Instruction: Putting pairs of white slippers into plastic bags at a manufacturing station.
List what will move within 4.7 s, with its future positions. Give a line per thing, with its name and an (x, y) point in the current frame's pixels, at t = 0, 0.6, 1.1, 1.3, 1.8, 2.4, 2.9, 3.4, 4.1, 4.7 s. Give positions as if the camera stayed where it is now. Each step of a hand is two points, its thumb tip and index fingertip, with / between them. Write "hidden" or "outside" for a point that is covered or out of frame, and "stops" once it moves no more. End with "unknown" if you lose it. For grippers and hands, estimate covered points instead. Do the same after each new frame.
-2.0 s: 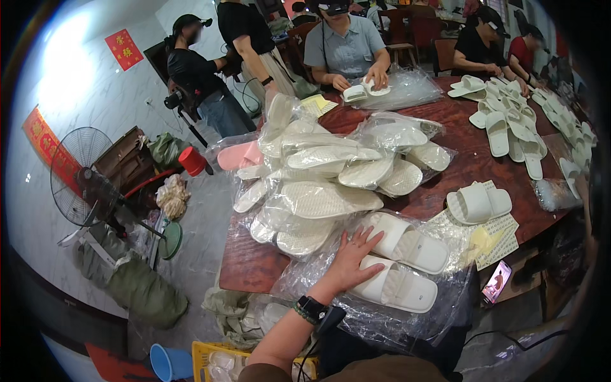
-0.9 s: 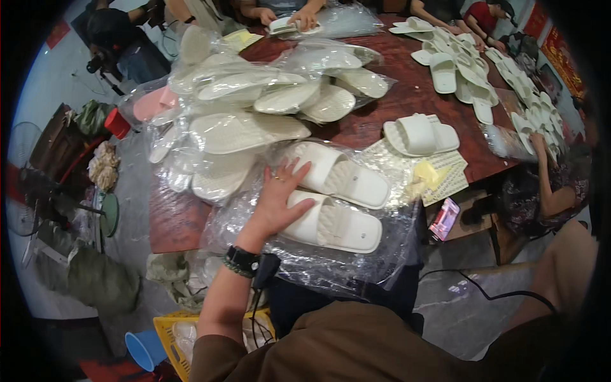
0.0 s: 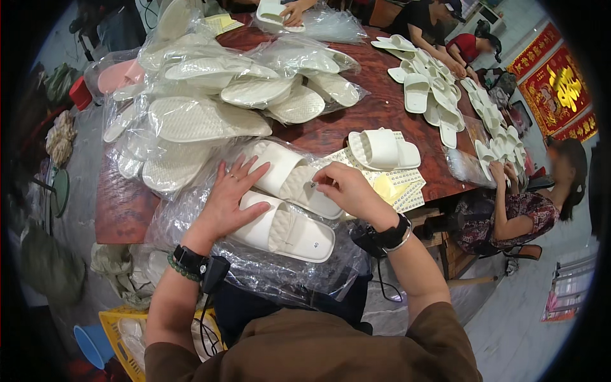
pair of white slippers: (284, 202) (284, 202) (284, 202) (284, 202) (284, 202) (284, 202) (284, 202) (285, 202) (385, 148) hidden
right hand: (319, 188)/(318, 180) (316, 186)/(314, 180) (315, 186)/(315, 181) (315, 186)/(316, 181) (339, 204)/(338, 200) (338, 206)/(336, 203) (333, 204)/(332, 193) (292, 205)/(296, 187) (399, 144)/(390, 132) (450, 54)/(440, 42)

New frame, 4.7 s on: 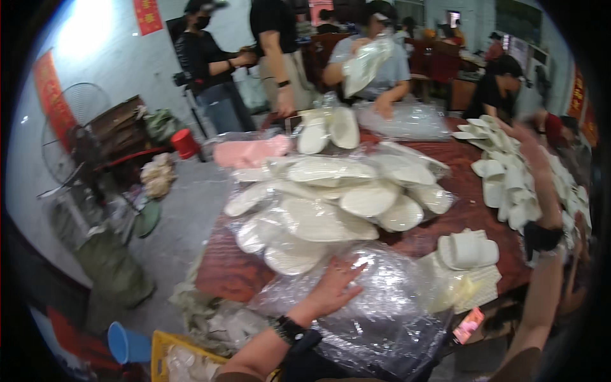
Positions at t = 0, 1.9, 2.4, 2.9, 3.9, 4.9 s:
pair of white slippers: (403, 165) (403, 165) (403, 165) (403, 165) (452, 152) (392, 310)
clear plastic bag: (399, 163) (399, 163) (399, 163) (399, 163) (447, 156) (392, 314)
left hand: (367, 287)/(372, 264) (366, 291)/(371, 268) (367, 294)/(371, 271) (367, 292)/(371, 268) (366, 294)/(369, 270) (350, 280)/(354, 252)

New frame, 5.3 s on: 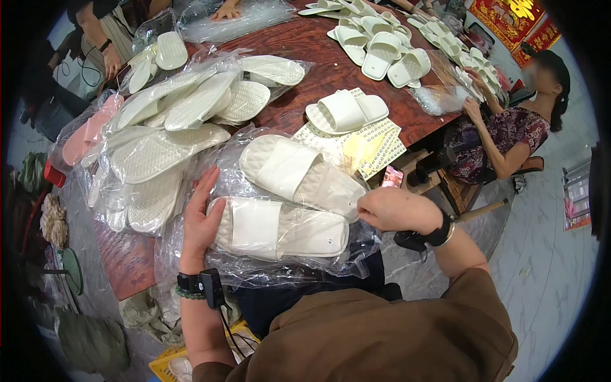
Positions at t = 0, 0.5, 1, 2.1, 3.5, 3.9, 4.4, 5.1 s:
pair of white slippers: (289, 202) (289, 202) (289, 202) (262, 209) (281, 212) (403, 211) (344, 150) (280, 200)
clear plastic bag: (289, 205) (295, 206) (283, 206) (259, 216) (273, 220) (272, 226) (272, 226) hidden
left hand: (223, 202)/(218, 172) (221, 203)/(217, 175) (217, 204)/(214, 172) (232, 205)/(230, 171) (227, 197)/(222, 166) (253, 217)/(237, 172) (244, 210)/(229, 169) (243, 204)/(240, 175)
right hand: (363, 217)/(367, 213) (356, 217)/(343, 196) (313, 233)/(307, 187) (270, 226)/(257, 205) (295, 227)/(275, 212) (388, 212)/(377, 193) (361, 144)/(346, 102) (272, 209)/(261, 184)

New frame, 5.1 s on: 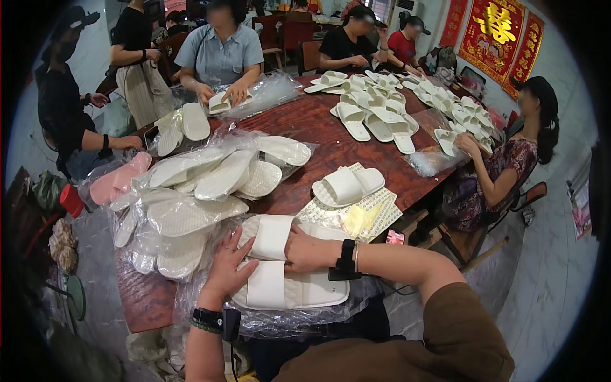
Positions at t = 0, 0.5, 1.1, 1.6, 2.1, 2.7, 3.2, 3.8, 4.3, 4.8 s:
right hand: (282, 270)/(272, 249) (328, 269)/(310, 253) (346, 255)/(347, 234) (348, 250)/(345, 229) (341, 250)/(339, 242) (337, 249)/(338, 243) (337, 248)/(337, 244) (339, 249)/(339, 245) (343, 243)/(340, 237) (316, 242)/(314, 237)

